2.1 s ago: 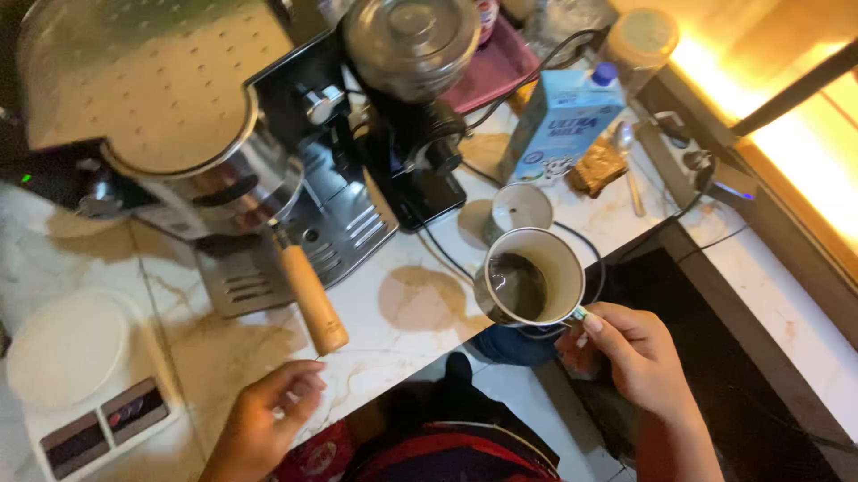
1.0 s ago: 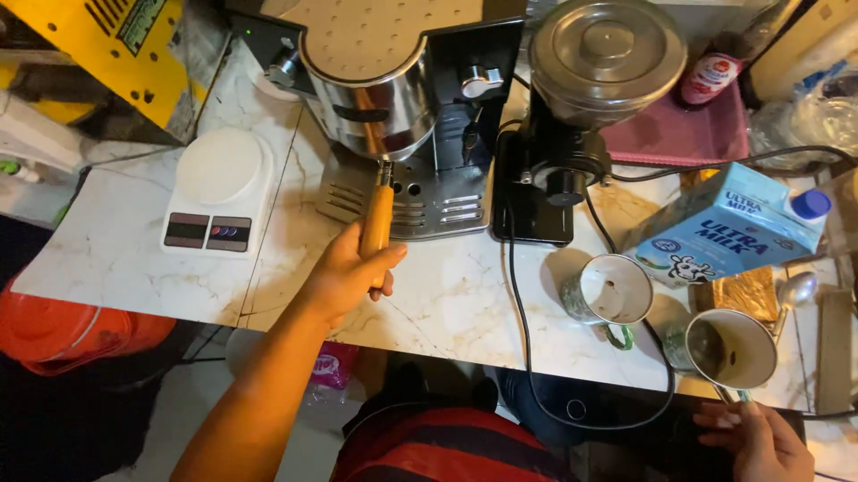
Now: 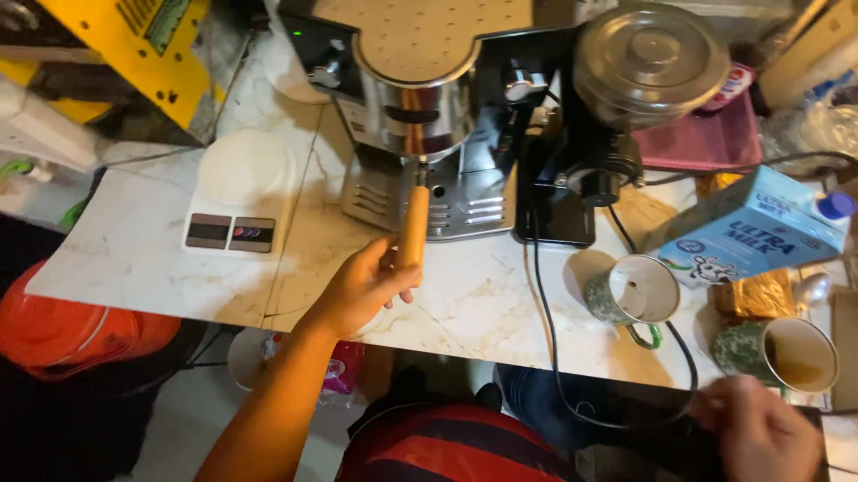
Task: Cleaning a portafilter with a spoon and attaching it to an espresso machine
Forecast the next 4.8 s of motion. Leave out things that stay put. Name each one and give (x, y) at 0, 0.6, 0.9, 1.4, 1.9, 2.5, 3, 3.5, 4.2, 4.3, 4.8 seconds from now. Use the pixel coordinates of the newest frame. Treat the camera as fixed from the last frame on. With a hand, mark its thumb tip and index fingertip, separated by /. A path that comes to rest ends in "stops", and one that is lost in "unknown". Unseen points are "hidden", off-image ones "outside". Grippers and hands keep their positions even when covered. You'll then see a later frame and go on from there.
portafilter with wooden handle: (420, 194) (429, 193) (429, 193) (429, 196) (413, 191) (385, 187) (371, 179) (372, 175) (375, 179) (378, 183) (400, 208)
left hand: (412, 277)/(418, 245) (352, 286)/(350, 264) (346, 249)/(333, 216) (351, 229)/(342, 197) (323, 205)/(320, 186) (307, 198)/(320, 185) (289, 197)/(321, 186) (292, 226)/(315, 214) (281, 232)/(305, 220) (282, 234)/(304, 223) (288, 233)/(312, 223)
right hand: (736, 381)/(710, 402) (478, 313)/(471, 319) (452, 263)/(437, 254) (418, 247)/(406, 252) (391, 248)/(400, 246) (333, 216)/(342, 221) (316, 193)/(318, 206) (319, 187)/(317, 198) (322, 189)/(322, 201) (328, 195)/(325, 206) (367, 232)/(368, 241)

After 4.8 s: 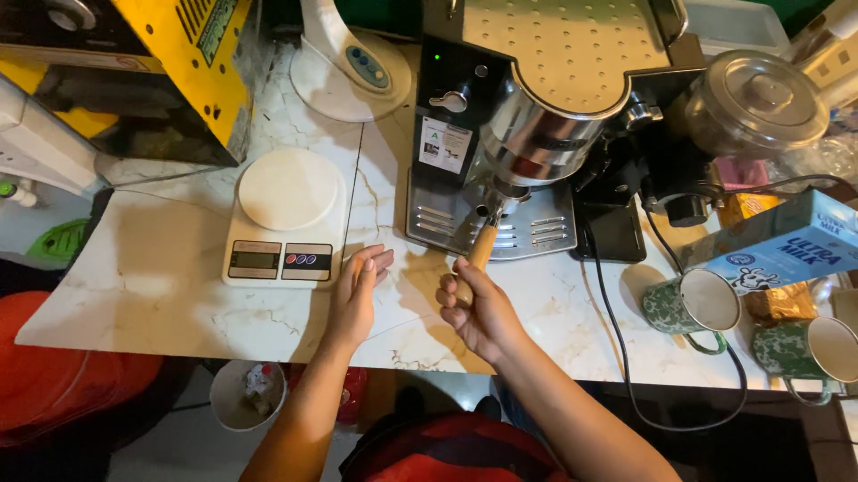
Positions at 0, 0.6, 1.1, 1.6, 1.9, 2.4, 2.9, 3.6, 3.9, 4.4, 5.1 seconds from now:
portafilter with wooden handle: (489, 230) (513, 241) (515, 242) (514, 246) (519, 247) (519, 245) (520, 247) (526, 253) stops
left hand: (367, 260)/(381, 247) (380, 263)/(392, 251) (383, 263)/(394, 251) (383, 262)/(393, 250) (383, 261)/(394, 250) (384, 261)/(396, 251) (387, 260)/(401, 253) (388, 260)/(402, 254) (390, 263)/(404, 257) (394, 266)/(408, 260) (399, 267)/(410, 262)
right hand: (462, 256)/(458, 265) (501, 294)/(507, 292) (513, 302)/(518, 299) (511, 307)/(514, 303) (517, 308)/(517, 301) (523, 305)/(525, 306) (527, 309)/(529, 307) (524, 317)/(530, 314) (520, 319)/(526, 316) (521, 317)/(529, 317) (514, 321)/(523, 318)

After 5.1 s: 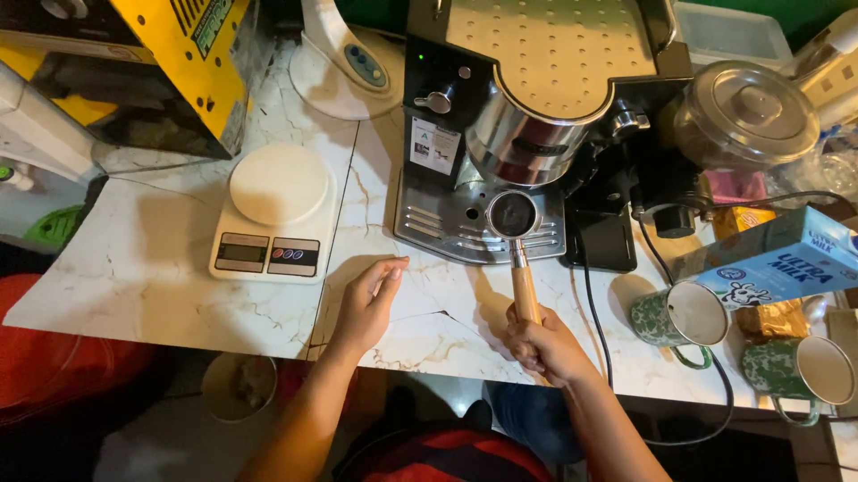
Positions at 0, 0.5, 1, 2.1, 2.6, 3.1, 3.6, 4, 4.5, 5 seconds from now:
left hand: (397, 273)/(409, 268) (397, 274)/(409, 269) (398, 276)/(408, 270) (399, 275)/(408, 273) (402, 276)/(410, 271) (404, 275)/(411, 270) (404, 275)/(412, 271) (409, 278)/(414, 272) (415, 289)/(419, 276) (422, 293)/(426, 281)
right hand: (510, 331)/(520, 329) (508, 335)/(521, 332) (512, 341)/(526, 346) (528, 343)/(527, 334) (532, 344)/(529, 340) (531, 339)/(527, 334) (527, 333)/(524, 336) (519, 340)/(517, 340) (521, 336)/(520, 337) (524, 332)/(517, 333)

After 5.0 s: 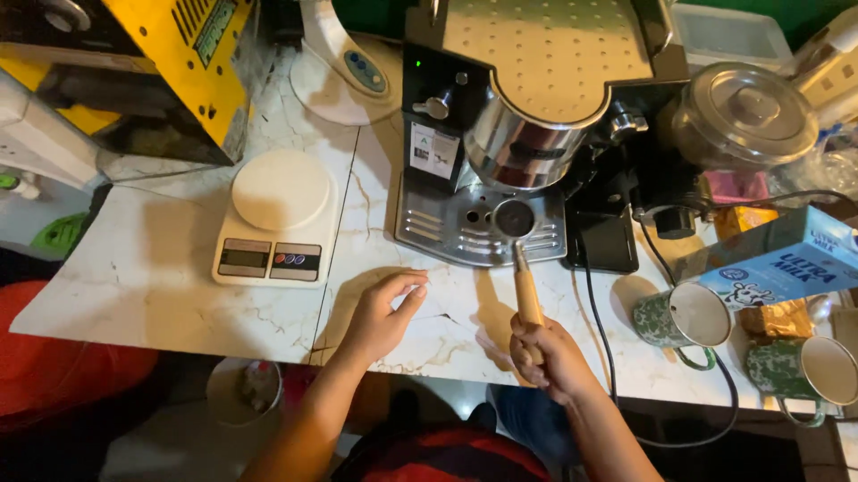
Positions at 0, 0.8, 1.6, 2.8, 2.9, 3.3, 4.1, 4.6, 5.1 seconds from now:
portafilter with wooden handle: (523, 270) (523, 278) (522, 292) (491, 346) (482, 350) (411, 359) (172, 470) (174, 440) (219, 402)
left hand: (422, 294)/(426, 282) (393, 308)/(401, 302) (420, 347)/(426, 338) outside outside outside outside outside outside
right hand: (524, 331)/(517, 333) (525, 335)/(526, 346) (536, 329)/(523, 347) (517, 381)/(487, 397) (507, 388)/(479, 404) (442, 402)/(411, 426) outside (202, 466)/outside (237, 420)/(243, 435)

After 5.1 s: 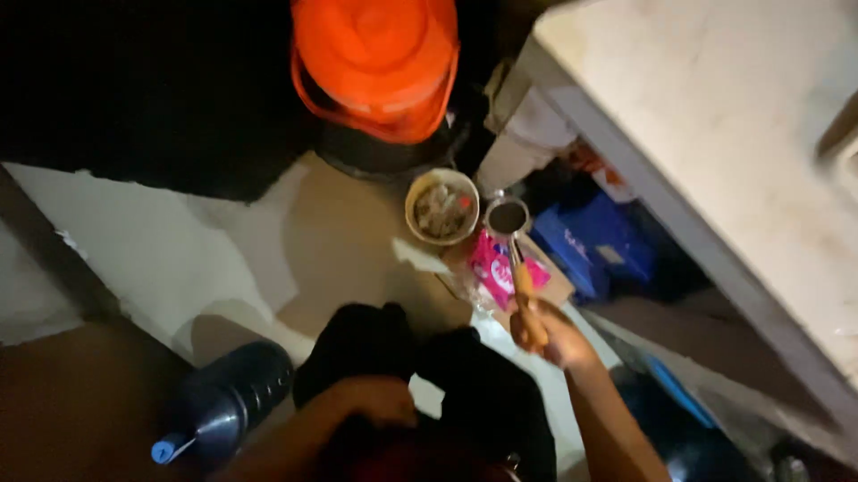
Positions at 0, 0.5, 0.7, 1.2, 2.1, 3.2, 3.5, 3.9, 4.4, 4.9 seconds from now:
portafilter with wooden handle: (519, 265) (498, 263) (489, 254) (483, 240) (478, 236) (475, 231) (472, 236) (480, 230) (471, 234) (472, 226)
left hand: (408, 419)/(407, 422) (462, 257)/(475, 266) (457, 253)/(479, 258) (451, 236)/(468, 238) (459, 224)/(480, 230) (470, 227)/(474, 230) (472, 229)/(481, 235) (459, 227)/(469, 231) (465, 235)/(476, 248) (449, 232)/(463, 234)
right hand: (531, 299)/(517, 313) (493, 294)/(494, 288) (483, 283)/(486, 277) (481, 268)/(492, 259) (479, 263)/(490, 258) (479, 254)/(489, 252) (473, 262)/(480, 261) (479, 257)/(489, 252) (484, 252)/(490, 262) (475, 251)/(488, 242)

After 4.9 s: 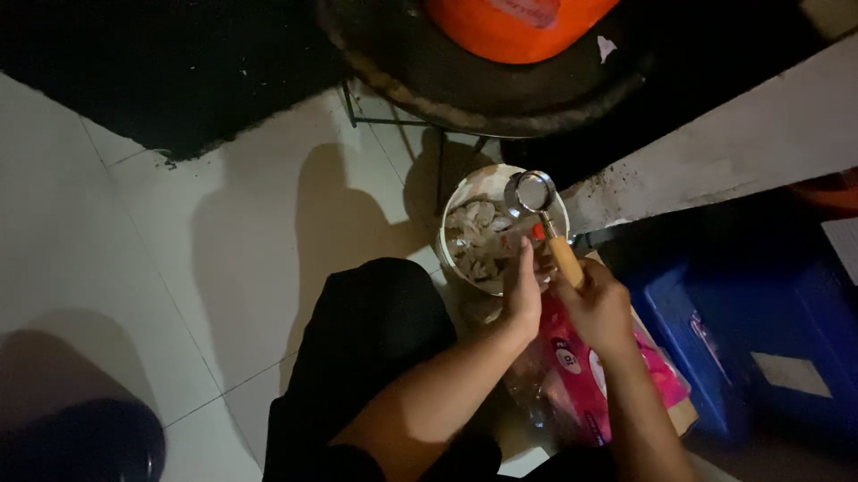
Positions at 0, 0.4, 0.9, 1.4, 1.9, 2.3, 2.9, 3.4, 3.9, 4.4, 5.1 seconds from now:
portafilter with wooden handle: (552, 234) (546, 239) (529, 258) (514, 257) (525, 271) (569, 242) (522, 280) (565, 256) (625, 239) (627, 227) (554, 264)
left hand: (523, 233)/(529, 246) (522, 226)/(517, 238) (528, 236)/(529, 252) (525, 238)/(515, 248) (527, 242)/(547, 265) (525, 236)/(535, 257) (534, 225)/(526, 246) (529, 227)/(543, 246) (538, 231)/(545, 248) (530, 231)/(543, 258) (578, 274)/(575, 267)
right hand: (553, 279)/(573, 269) (542, 287)/(553, 281) (527, 289)/(536, 283) (521, 290)/(531, 289) (529, 303)/(536, 299) (558, 288)/(569, 292) (527, 292)/(536, 294) (557, 281)/(568, 282) (585, 291)/(598, 290) (588, 285)/(603, 293) (570, 300)/(569, 324)

